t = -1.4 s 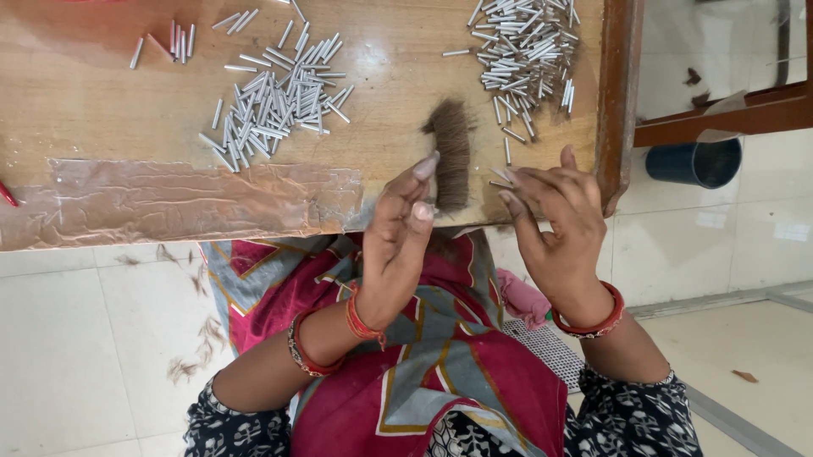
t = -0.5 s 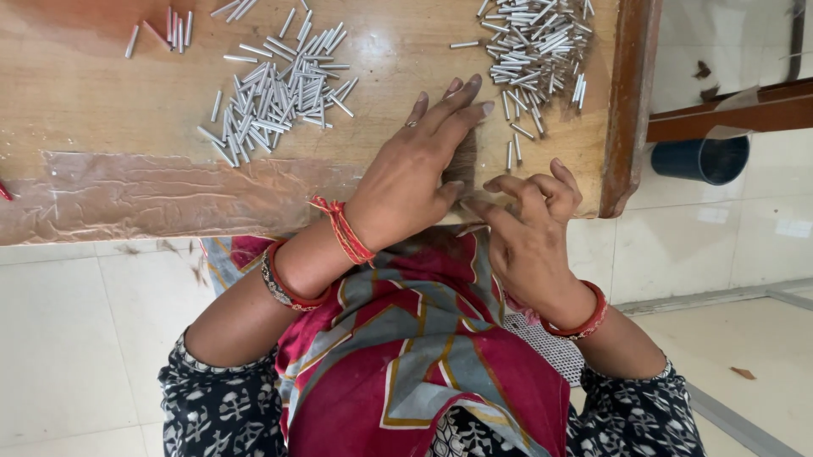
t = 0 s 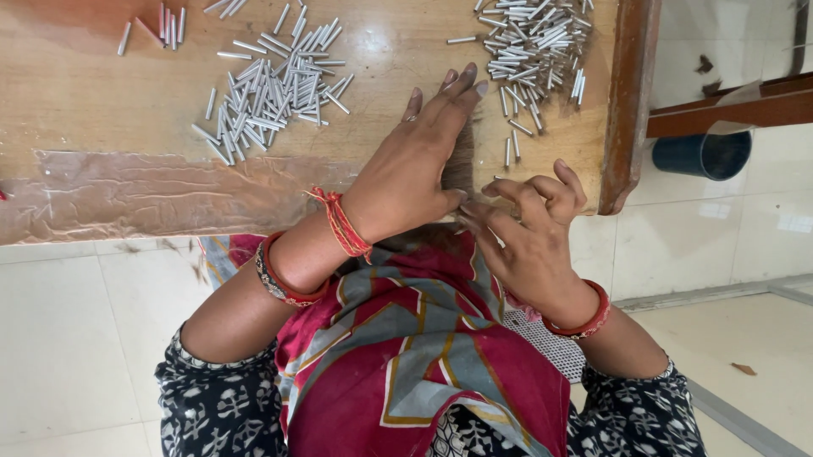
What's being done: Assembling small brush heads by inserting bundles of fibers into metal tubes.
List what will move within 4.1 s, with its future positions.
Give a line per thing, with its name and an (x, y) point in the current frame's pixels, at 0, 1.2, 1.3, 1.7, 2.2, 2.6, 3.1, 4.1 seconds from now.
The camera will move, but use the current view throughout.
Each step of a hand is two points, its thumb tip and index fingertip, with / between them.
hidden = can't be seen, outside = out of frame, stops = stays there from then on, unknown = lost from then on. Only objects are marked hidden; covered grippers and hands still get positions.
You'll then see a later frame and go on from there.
small tuft of brown fibers: hidden (462, 210) (457, 213) (458, 232) (460, 234) (464, 226) (461, 228) (481, 250)
left hand: (456, 194)/(479, 86) (451, 182)/(434, 112) (441, 190)/(429, 144) (442, 240)/(443, 229) (458, 247)/(458, 245) (344, 139)/(337, 126) (330, 114)/(320, 97) (452, 230)/(452, 220)
right hand: (474, 224)/(471, 212) (478, 226)/(467, 204) (473, 227)/(464, 209) (472, 246)/(468, 236) (476, 252)/(467, 233) (489, 234)/(482, 221) (483, 237)/(478, 225) (477, 245)/(480, 236)

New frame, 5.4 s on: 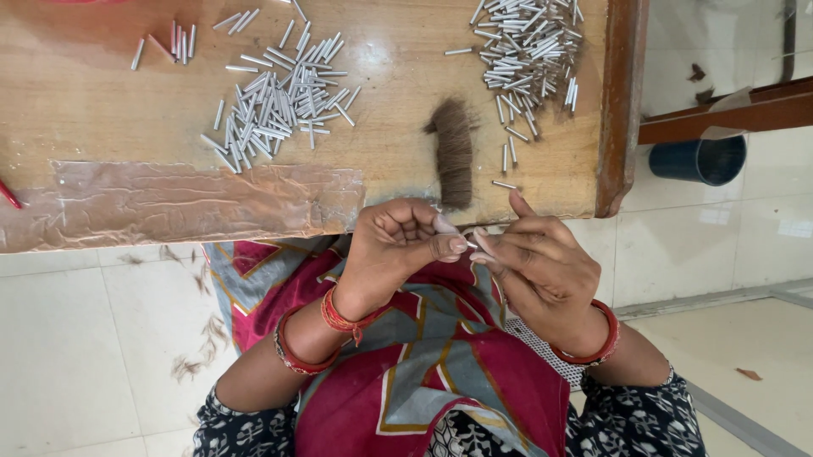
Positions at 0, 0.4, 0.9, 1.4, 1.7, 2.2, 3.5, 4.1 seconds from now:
small silver metal tube: (467, 244) (468, 256) (497, 157) stops
left hand: (452, 243)/(447, 228) (451, 253)/(446, 245) (455, 181)/(460, 131) (450, 193)/(462, 124) (452, 200)/(469, 123) (457, 200)/(470, 123) (459, 248)/(462, 248) (322, 137)/(301, 128)
right hand: (486, 255)/(481, 234) (481, 264)/(472, 249) (500, 231)/(469, 220) (485, 230)/(467, 218) (469, 225)/(467, 214) (471, 231)/(471, 223) (474, 256)/(469, 236) (484, 236)/(479, 224)

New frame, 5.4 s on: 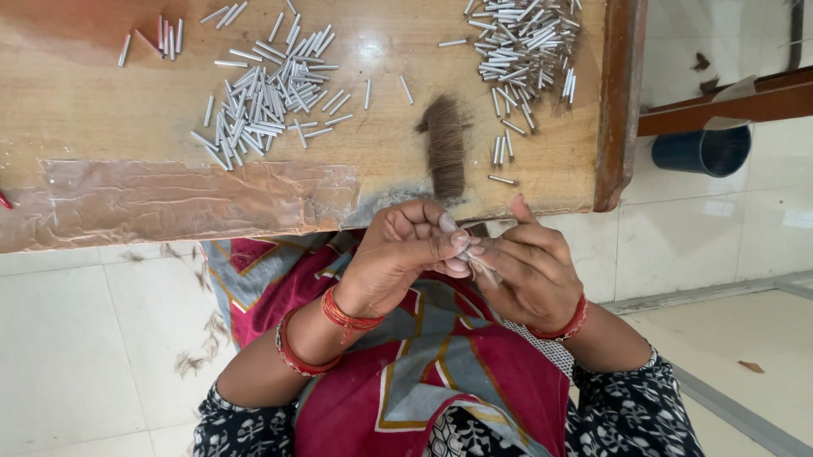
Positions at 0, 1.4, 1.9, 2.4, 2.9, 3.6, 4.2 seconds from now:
small silver metal tube: (465, 253) (490, 195) (516, 162) stops
left hand: (451, 240)/(450, 232) (455, 205)/(447, 181) (439, 177)/(452, 144) (449, 192)/(464, 119) (450, 194)/(462, 118) (423, 200)/(413, 161) (447, 246)/(443, 237)
right hand: (478, 258)/(477, 245) (513, 206)/(504, 192) (495, 219)/(459, 196) (462, 220)/(461, 207) (466, 222)/(463, 208) (469, 237)/(461, 219) (466, 258)/(465, 236)

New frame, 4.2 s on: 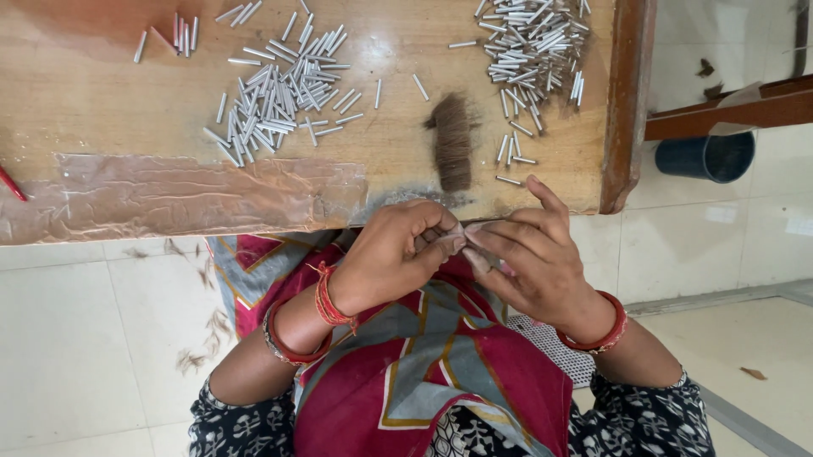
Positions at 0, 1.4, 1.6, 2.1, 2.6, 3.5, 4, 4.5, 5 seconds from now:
small silver metal tube: (377, 93) (470, 249) (472, 253) (474, 239) (472, 241) (471, 260) (504, 175) (508, 166) (513, 158)
small tuft of brown fibers: (462, 231) (483, 245) (484, 252) (484, 246) (479, 245) (477, 264) hidden hidden hidden
left hand: (454, 244)/(450, 235) (456, 233)/(459, 218) (459, 235)/(458, 223) (458, 233)/(451, 219) (455, 235)/(451, 220) (454, 254)/(448, 245) (442, 181)/(444, 131) (446, 175)/(456, 136) (454, 192)/(468, 109)
right hand: (472, 256)/(472, 235) (492, 253)/(492, 245) (491, 257)/(490, 246) (483, 244)/(483, 228) (485, 249)/(480, 230) (484, 266)/(473, 245) (511, 196)/(506, 178) (497, 214)/(469, 199) (470, 215)/(473, 207)

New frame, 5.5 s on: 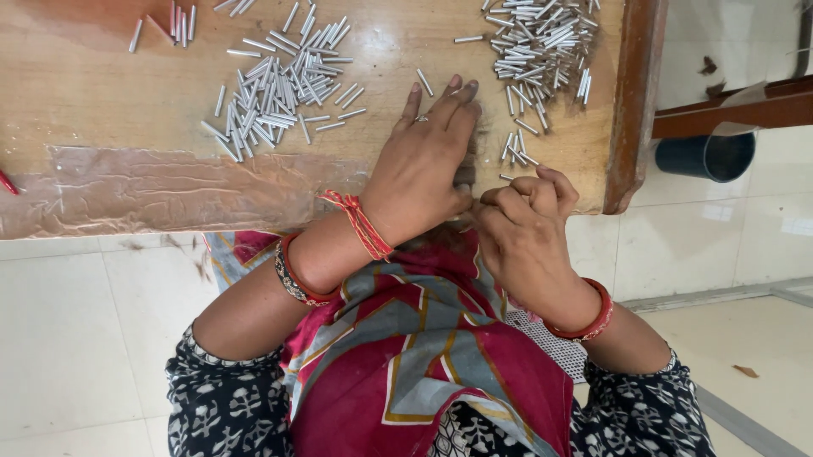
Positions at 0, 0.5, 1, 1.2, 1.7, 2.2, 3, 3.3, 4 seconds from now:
small silver metal tube: (352, 113) (352, 113) (352, 113) (352, 113) (352, 113) (400, 169) (473, 254) (468, 242) (466, 236)
small tuft of brown fibers: hidden (460, 209) (462, 230) (464, 226) (468, 234) (472, 229) (485, 258) (482, 254) (473, 240)
left hand: (461, 192)/(477, 106) (441, 196)/(431, 140) (449, 237)/(447, 224) (454, 239)/(449, 228) (456, 237)/(454, 231) (388, 146)/(388, 130) (458, 238)/(457, 231) (453, 232)/(449, 221) (450, 234)/(442, 219)
right hand: (479, 221)/(473, 212) (479, 226)/(466, 203) (475, 250)/(473, 234) (470, 254)/(477, 225) (487, 246)/(477, 233) (490, 245)/(485, 235) (479, 255)/(484, 245) (478, 248)/(476, 232) (480, 249)/(476, 229)

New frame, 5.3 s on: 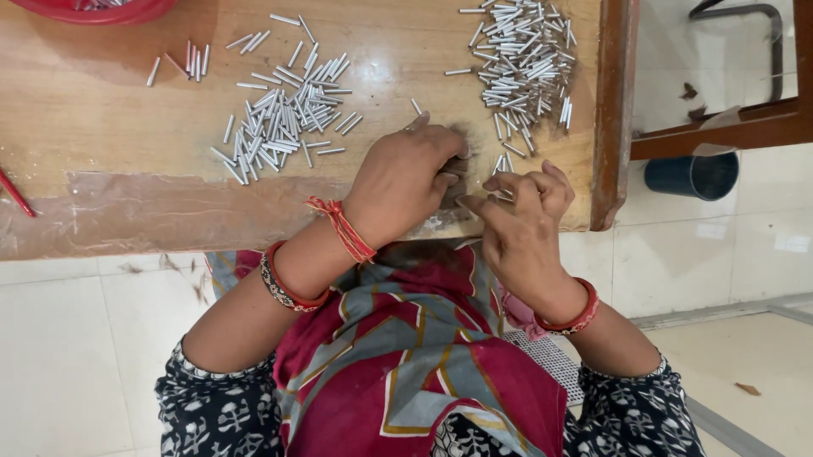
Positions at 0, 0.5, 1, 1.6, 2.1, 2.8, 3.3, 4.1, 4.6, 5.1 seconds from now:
small tuft of brown fibers: hidden hidden hidden (456, 227) (458, 243) (453, 209) (454, 208) (454, 228) (454, 240) (460, 240)
left hand: (441, 174)/(452, 156) (450, 204)/(465, 129) (453, 207)/(467, 129) (446, 198)/(439, 146) (445, 247)/(441, 236) (432, 227)/(437, 214) (448, 203)/(440, 186) (450, 205)/(454, 182) (427, 231)/(419, 217) (450, 252)/(445, 242)
right hand: (493, 218)/(464, 200) (466, 230)/(462, 218) (472, 233)/(465, 220) (471, 243)/(460, 221) (468, 250)/(469, 246) (469, 241)/(473, 211) (469, 234)/(456, 216) (471, 238)/(462, 225) (461, 243)/(458, 232) (463, 261)/(469, 236)

